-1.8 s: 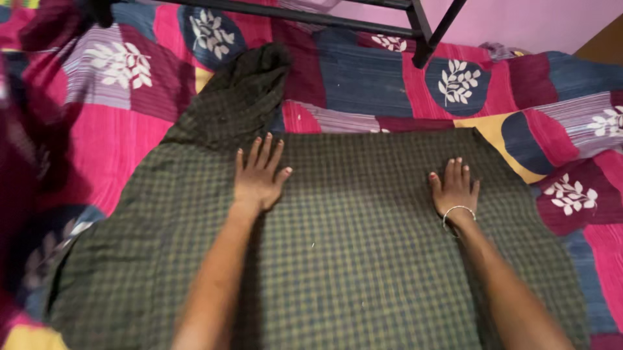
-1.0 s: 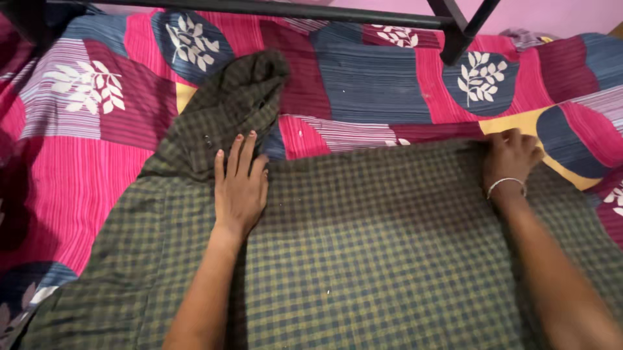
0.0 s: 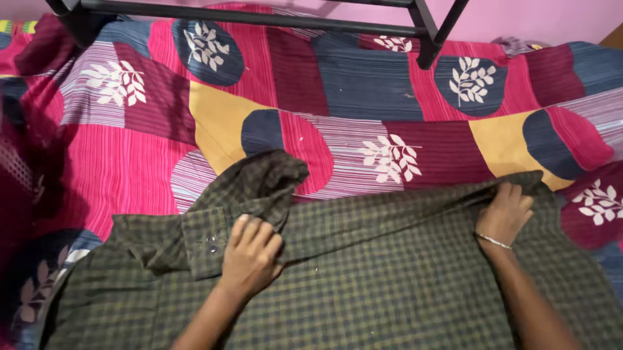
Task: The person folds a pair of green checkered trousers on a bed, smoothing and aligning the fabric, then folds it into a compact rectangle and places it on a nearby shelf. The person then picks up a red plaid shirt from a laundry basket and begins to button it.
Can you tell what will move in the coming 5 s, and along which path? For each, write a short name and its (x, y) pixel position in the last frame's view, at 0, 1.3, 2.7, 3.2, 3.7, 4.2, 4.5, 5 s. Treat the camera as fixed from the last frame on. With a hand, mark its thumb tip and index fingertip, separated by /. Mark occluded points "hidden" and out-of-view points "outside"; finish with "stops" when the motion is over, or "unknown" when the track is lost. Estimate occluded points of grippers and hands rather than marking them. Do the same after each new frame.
green checkered shirt: (316, 287) (340, 301) (340, 298) (348, 310) (358, 314) (339, 319) (344, 325) (353, 313)
left hand: (281, 261)/(277, 240) (382, 243)/(371, 205) (370, 243)/(359, 206) (209, 260)/(195, 224) (186, 277)/(170, 259) (166, 284)/(157, 266) (135, 297)/(140, 294) (152, 246)/(132, 253)
right hand: (495, 202)/(498, 193) (403, 219)/(411, 191) (377, 213)/(394, 189) (367, 215)/(384, 191) (240, 282)/(239, 243) (401, 332)/(383, 316) outside (331, 271)/(325, 252)

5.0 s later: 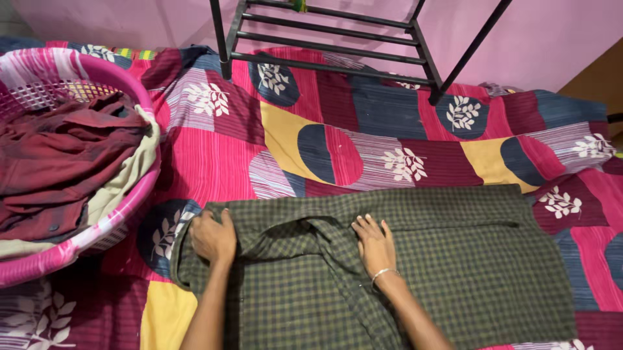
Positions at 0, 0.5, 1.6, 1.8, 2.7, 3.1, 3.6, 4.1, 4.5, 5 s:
left hand: (225, 209)/(208, 214) (218, 201)/(197, 194) (253, 250)/(252, 239) (245, 256)/(247, 248) (263, 293)/(272, 282) (257, 297)/(264, 287) (260, 299)/(263, 288) (260, 299)/(263, 289) (261, 304)/(264, 295) (261, 308)/(265, 297)
right hand: (359, 239)/(354, 224) (365, 240)/(364, 227) (366, 291)/(377, 262) (389, 340)/(384, 312) outside outside/(421, 326) outside outside/(383, 349) outside/(394, 335) (328, 301)/(330, 272)

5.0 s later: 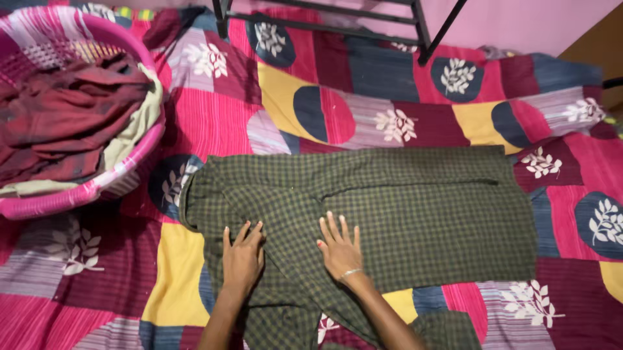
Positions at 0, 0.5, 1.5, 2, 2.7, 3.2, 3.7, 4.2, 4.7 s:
left hand: (260, 247)/(263, 239) (296, 280)/(307, 255) (302, 244)/(293, 235) (293, 221)/(280, 211) (269, 187)/(259, 185) (268, 191)/(259, 190) (264, 179)/(259, 181) (306, 171)/(294, 146) (250, 174)/(239, 154)
right hand: (318, 243)/(321, 219) (358, 319)/(367, 307) (445, 262)/(466, 246) (474, 203)/(488, 200) (466, 181)/(483, 181) (474, 162)/(485, 167) (482, 165)/(493, 164) (405, 163)/(417, 144) (328, 189)/(341, 167)

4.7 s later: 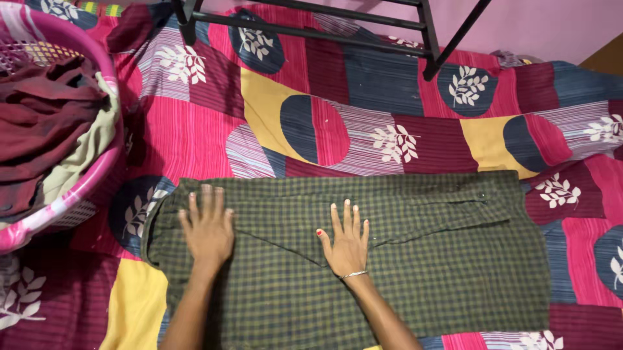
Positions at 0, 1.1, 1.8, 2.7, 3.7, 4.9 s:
green checkered shirt: (346, 258) (346, 258) (346, 258) (346, 258) (349, 256) (342, 234)
left hand: (230, 212)/(218, 189) (211, 215)/(180, 201) (256, 288)/(233, 258) outside/(325, 339) outside (290, 259)/(286, 245)
right hand: (319, 232)/(335, 205) (305, 260)/(316, 233) (308, 270)/(319, 241) (391, 348)/(381, 318) (535, 312)/(532, 301) (511, 234)/(525, 231)

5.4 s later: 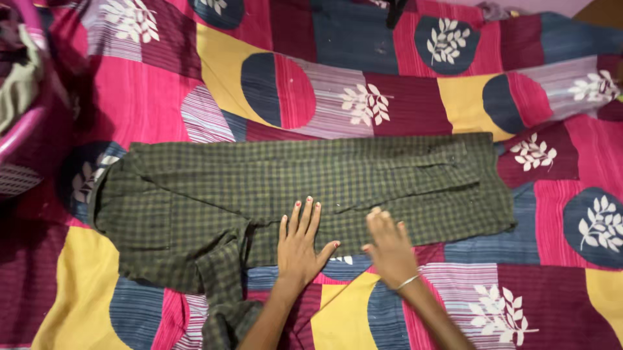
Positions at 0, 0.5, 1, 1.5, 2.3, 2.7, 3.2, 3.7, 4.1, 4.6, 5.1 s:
green checkered shirt: (307, 201) (300, 200) (301, 197) (309, 197) (306, 196) (306, 198) (303, 200) (308, 215) (303, 219) (306, 216) (297, 218)
left hand: (339, 242)/(316, 202) (336, 240)/(313, 202) (335, 237)/(316, 201) (337, 237)/(319, 201) (336, 237)/(318, 201) (336, 238)/(317, 201) (326, 241)/(313, 204) (201, 284)/(191, 252) (152, 286)/(159, 273) (150, 248)/(151, 245) (154, 265)/(151, 253)
right hand: (363, 246)/(371, 213) (484, 213)/(503, 194) (513, 218)/(512, 220) (538, 212)/(542, 214) (457, 211)/(474, 189) (472, 194)/(498, 182) (395, 222)/(421, 204) (342, 258)/(357, 234) (227, 317)/(246, 300) (247, 222)/(257, 204) (259, 245)/(261, 221)

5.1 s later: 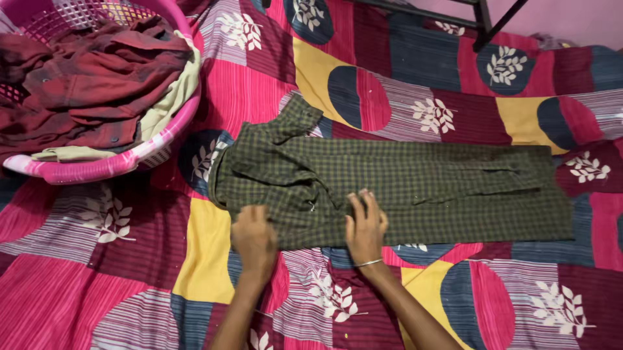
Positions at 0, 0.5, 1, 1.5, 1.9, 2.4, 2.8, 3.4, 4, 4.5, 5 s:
left hand: (267, 224)/(266, 213) (284, 204)/(279, 189) (287, 204)/(280, 187) (288, 203)/(277, 178) (288, 203)/(277, 178) (289, 204)/(277, 179) (289, 204)/(277, 178) (332, 206)/(330, 202) (261, 202)/(283, 198) (273, 213)/(276, 213) (266, 205)/(272, 210)
right hand: (348, 218)/(353, 196) (310, 208)/(313, 208) (283, 183)/(282, 177) (347, 130)/(344, 126) (386, 129)/(385, 130) (389, 106)/(387, 112) (437, 160)/(417, 150) (450, 164)/(420, 146) (440, 215)/(426, 211) (478, 212)/(469, 204) (506, 201)/(495, 196)

